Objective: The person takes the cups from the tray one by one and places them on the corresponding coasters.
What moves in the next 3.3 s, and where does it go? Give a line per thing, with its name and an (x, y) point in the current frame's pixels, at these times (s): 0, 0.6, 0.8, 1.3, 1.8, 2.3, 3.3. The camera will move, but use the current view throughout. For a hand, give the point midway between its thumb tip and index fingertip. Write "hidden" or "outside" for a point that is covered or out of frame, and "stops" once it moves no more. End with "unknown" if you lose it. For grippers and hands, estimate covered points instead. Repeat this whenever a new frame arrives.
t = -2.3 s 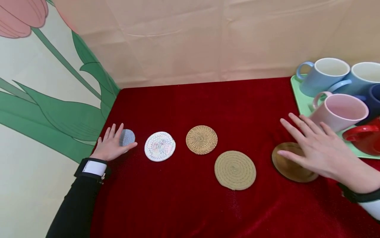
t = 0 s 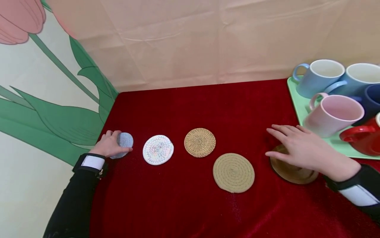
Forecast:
light blue round coaster: (121, 145) (121, 144) (122, 142) (124, 139) (126, 135) (130, 130) (141, 119)
left hand: (136, 140) (136, 139) (136, 137) (138, 135) (140, 130) (143, 125) (153, 115)
right hand: (278, 144) (263, 135) stops

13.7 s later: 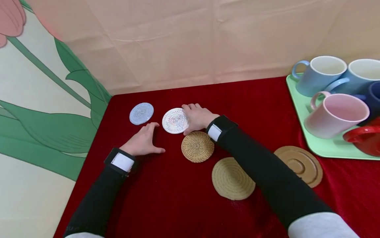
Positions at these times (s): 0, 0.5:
left hand: (171, 137) (184, 118)
right hand: (193, 119) (220, 115)

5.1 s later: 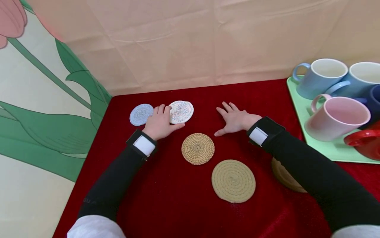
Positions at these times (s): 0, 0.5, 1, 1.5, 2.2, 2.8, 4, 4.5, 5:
woven rattan coaster: (198, 149) (198, 149) (198, 149) (198, 149) (198, 149) (202, 146) (220, 127) (224, 118) (223, 111)

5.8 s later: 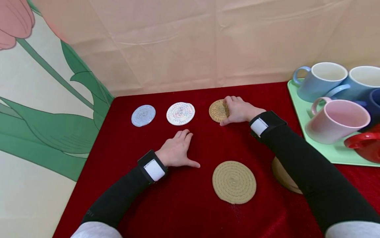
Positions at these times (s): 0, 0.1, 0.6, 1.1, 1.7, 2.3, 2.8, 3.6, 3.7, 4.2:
right hand: (232, 114) (232, 114) (232, 113) (238, 111) (259, 154) (270, 174) (255, 181) stops

